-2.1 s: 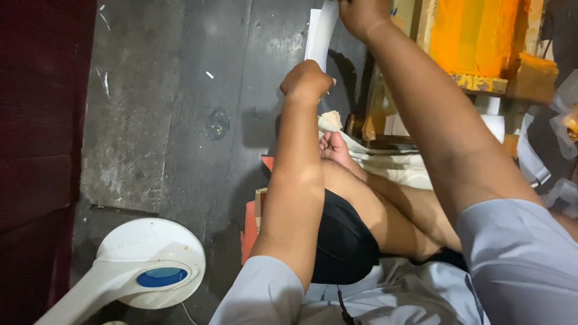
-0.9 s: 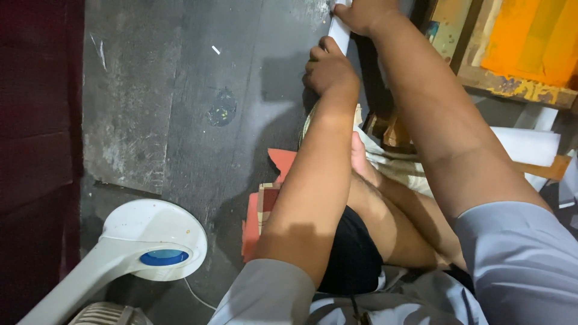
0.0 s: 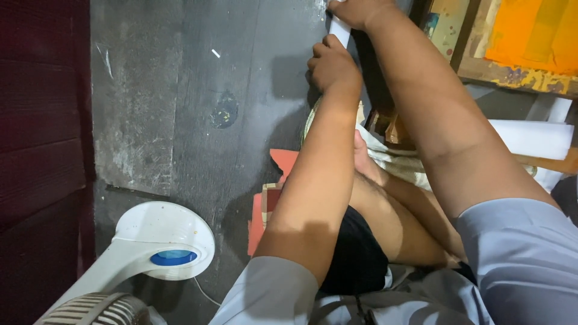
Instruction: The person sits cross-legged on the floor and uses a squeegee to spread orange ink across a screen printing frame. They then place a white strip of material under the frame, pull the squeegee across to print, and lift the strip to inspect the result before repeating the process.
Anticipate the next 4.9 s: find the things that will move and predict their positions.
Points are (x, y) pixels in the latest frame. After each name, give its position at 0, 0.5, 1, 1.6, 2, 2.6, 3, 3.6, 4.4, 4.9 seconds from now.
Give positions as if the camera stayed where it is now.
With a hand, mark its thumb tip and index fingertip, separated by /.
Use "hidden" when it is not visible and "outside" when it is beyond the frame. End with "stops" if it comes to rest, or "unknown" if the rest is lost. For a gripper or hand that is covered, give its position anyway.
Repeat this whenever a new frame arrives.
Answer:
translucent white strip: (340, 36) outside (337, 32) stops
translucent white strip: (515, 137) (515, 137) (515, 137) (515, 137) (515, 137) (515, 137) (515, 137) (518, 147) (529, 154) outside
left hand: (348, 69)/(327, 41) (375, 38)/outside (476, 85)/(479, 70) (461, 156)/(466, 125) (458, 151)/(461, 122) (459, 151)/(466, 123) (455, 148)/(465, 121) (462, 154)/(476, 127) (460, 152)/(478, 130) (523, 171)/(523, 163)

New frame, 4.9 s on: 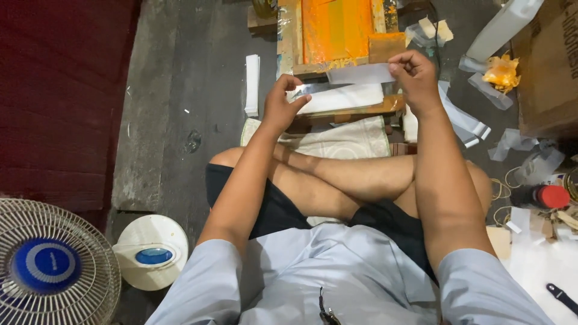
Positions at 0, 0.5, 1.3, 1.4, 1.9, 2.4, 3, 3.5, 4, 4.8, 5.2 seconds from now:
translucent white strip: (361, 74) (352, 91) (371, 76) (372, 78) (379, 92) (361, 81) (341, 77) (343, 74) (306, 95) (339, 77) (342, 75)
left hand: (309, 94)/(300, 88) (354, 88)/(349, 76) (330, 65)/(329, 64) (333, 66)/(332, 66) (342, 74)/(340, 75) (322, 67)/(322, 66) (309, 63)/(309, 63) (311, 53)/(311, 53) (342, 67)/(347, 56) (312, 43)/(315, 53) (306, 56)/(304, 64)
right hand: (390, 64)/(390, 63) (374, 63)/(374, 57) (410, 43)/(391, 34) (378, 58)/(372, 44) (348, 71)/(345, 70) (376, 47)/(374, 49) (393, 37)/(387, 36) (395, 41)/(388, 38) (359, 65)/(357, 62) (386, 50)/(385, 49) (390, 44)/(389, 43)

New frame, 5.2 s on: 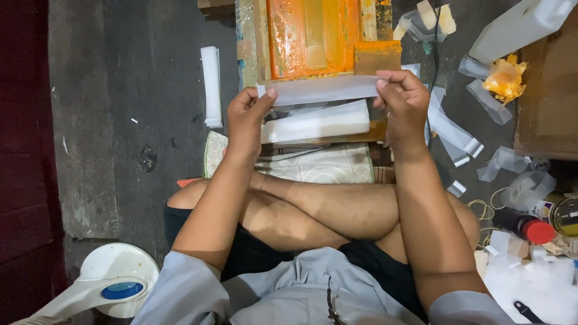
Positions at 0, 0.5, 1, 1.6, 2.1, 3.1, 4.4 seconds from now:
translucent white strip: (321, 89) (321, 85) (323, 82) (324, 84) (339, 92) (353, 106) (301, 91)
left hand: (273, 92)/(270, 99) (268, 90)/(268, 92) (263, 86)/(267, 86) (271, 93)/(256, 98) (284, 100)/(266, 106) (297, 108)/(278, 112) (271, 95)/(263, 76)
right hand: (380, 81)/(379, 74) (381, 77)/(379, 70) (382, 80)/(380, 75) (381, 78)/(392, 60) (350, 102)/(351, 82) (346, 97)/(337, 91) (357, 90)/(350, 78)

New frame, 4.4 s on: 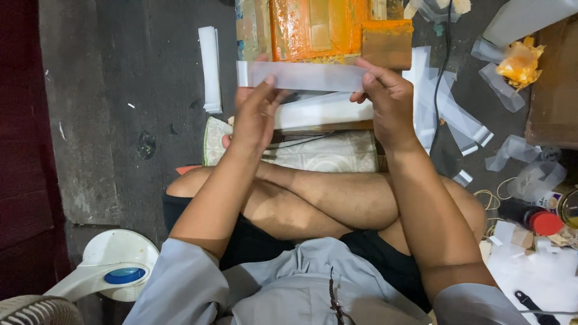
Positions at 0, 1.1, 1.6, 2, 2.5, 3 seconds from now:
translucent white strip: (305, 76) (301, 90) (311, 91) (326, 100) (292, 106) (278, 120)
left hand: (273, 80)/(264, 58) (272, 82)/(276, 69) (258, 82)/(256, 75) (275, 121)/(274, 102) (268, 146)/(281, 119) (257, 151)/(272, 127)
right hand: (365, 75)/(357, 62) (361, 91)/(358, 74) (368, 91)/(367, 78) (386, 78)/(390, 66) (328, 88)/outside (368, 72)/(360, 37)

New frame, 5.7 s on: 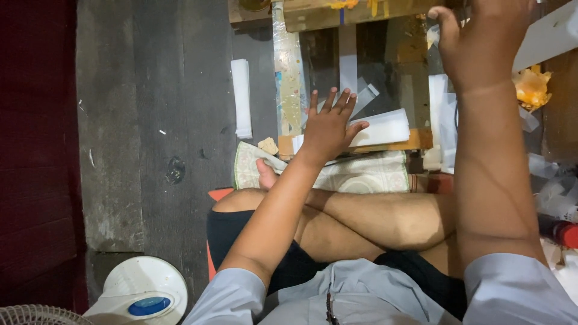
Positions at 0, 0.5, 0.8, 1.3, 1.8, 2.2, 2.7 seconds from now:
wooden screen printing frame with orange ink: hidden (356, 17) (352, 31) (346, 31) stops
wooden squeegee: hidden (437, 38) (420, 62) (409, 73) (354, 9) (343, 29) (351, 84)
left hand: (366, 126)/(355, 95) (318, 82)/(279, 61) (316, 97)/(295, 72) (315, 108)/(297, 83) (316, 107)/(300, 84) (315, 110)/(296, 84) (311, 112)/(294, 86)

